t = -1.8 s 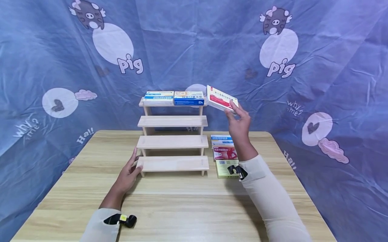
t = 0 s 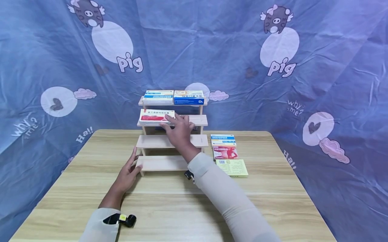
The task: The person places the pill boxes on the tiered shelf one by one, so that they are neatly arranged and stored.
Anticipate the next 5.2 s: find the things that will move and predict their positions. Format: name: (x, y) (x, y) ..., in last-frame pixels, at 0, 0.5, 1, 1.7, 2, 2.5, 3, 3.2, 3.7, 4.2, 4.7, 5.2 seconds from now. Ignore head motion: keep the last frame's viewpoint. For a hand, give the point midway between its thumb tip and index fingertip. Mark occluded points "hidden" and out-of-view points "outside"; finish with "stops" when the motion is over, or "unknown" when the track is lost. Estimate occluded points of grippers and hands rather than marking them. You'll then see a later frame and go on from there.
right hand: (165, 118) (164, 119) (164, 119) (169, 119) (176, 118) (191, 120) (206, 125) (213, 128) (224, 135) (234, 142) (240, 149) (243, 155)

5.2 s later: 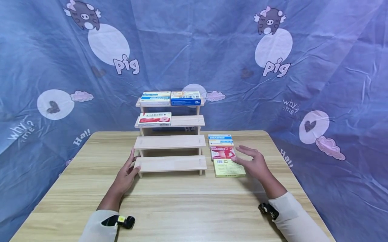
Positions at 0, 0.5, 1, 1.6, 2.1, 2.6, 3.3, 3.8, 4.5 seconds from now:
right hand: (240, 154) (241, 158) (242, 163) (241, 169) (243, 172) stops

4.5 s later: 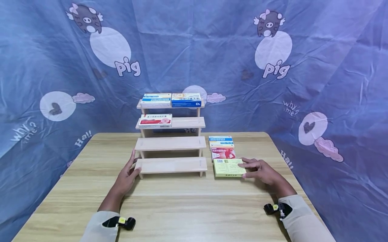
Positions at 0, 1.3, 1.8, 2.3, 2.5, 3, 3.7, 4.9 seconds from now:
yellow-green pill box: (230, 168) (229, 149) (226, 140) (223, 131) (222, 129) (217, 125) (208, 121) (190, 119)
right hand: (245, 172) (246, 154) (242, 144) (239, 136) (238, 134) (232, 129) (223, 124) (204, 120)

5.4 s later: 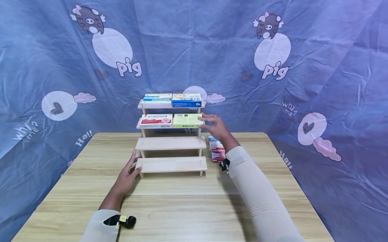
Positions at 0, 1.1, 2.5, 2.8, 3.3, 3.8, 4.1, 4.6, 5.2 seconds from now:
right hand: (202, 121) (202, 122) (225, 138) (227, 142) (232, 147) (234, 149) (236, 152) (236, 153) (237, 155)

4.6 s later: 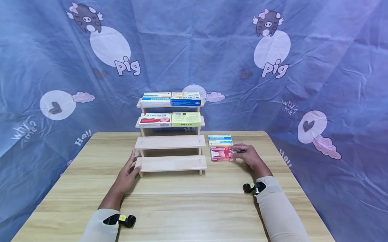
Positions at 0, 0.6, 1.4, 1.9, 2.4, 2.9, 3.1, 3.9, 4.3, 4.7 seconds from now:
red pill box: (222, 153) (222, 154) (223, 155) (222, 156) (222, 155) (222, 152) (222, 150) (224, 144) (224, 140) (219, 139)
right hand: (235, 152) (237, 154) (235, 156) (235, 158) (235, 157) (235, 155) (235, 154) (238, 148) (237, 146) (232, 144)

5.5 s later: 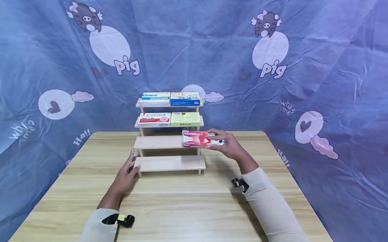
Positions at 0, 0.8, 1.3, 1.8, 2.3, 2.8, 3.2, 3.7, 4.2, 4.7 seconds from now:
red pill box: (196, 139) (170, 141) (157, 140) (152, 140) stops
right hand: (210, 143) (183, 144) (170, 143) (164, 143) (162, 143) (162, 142) (162, 142) (170, 144) (183, 148) (196, 150)

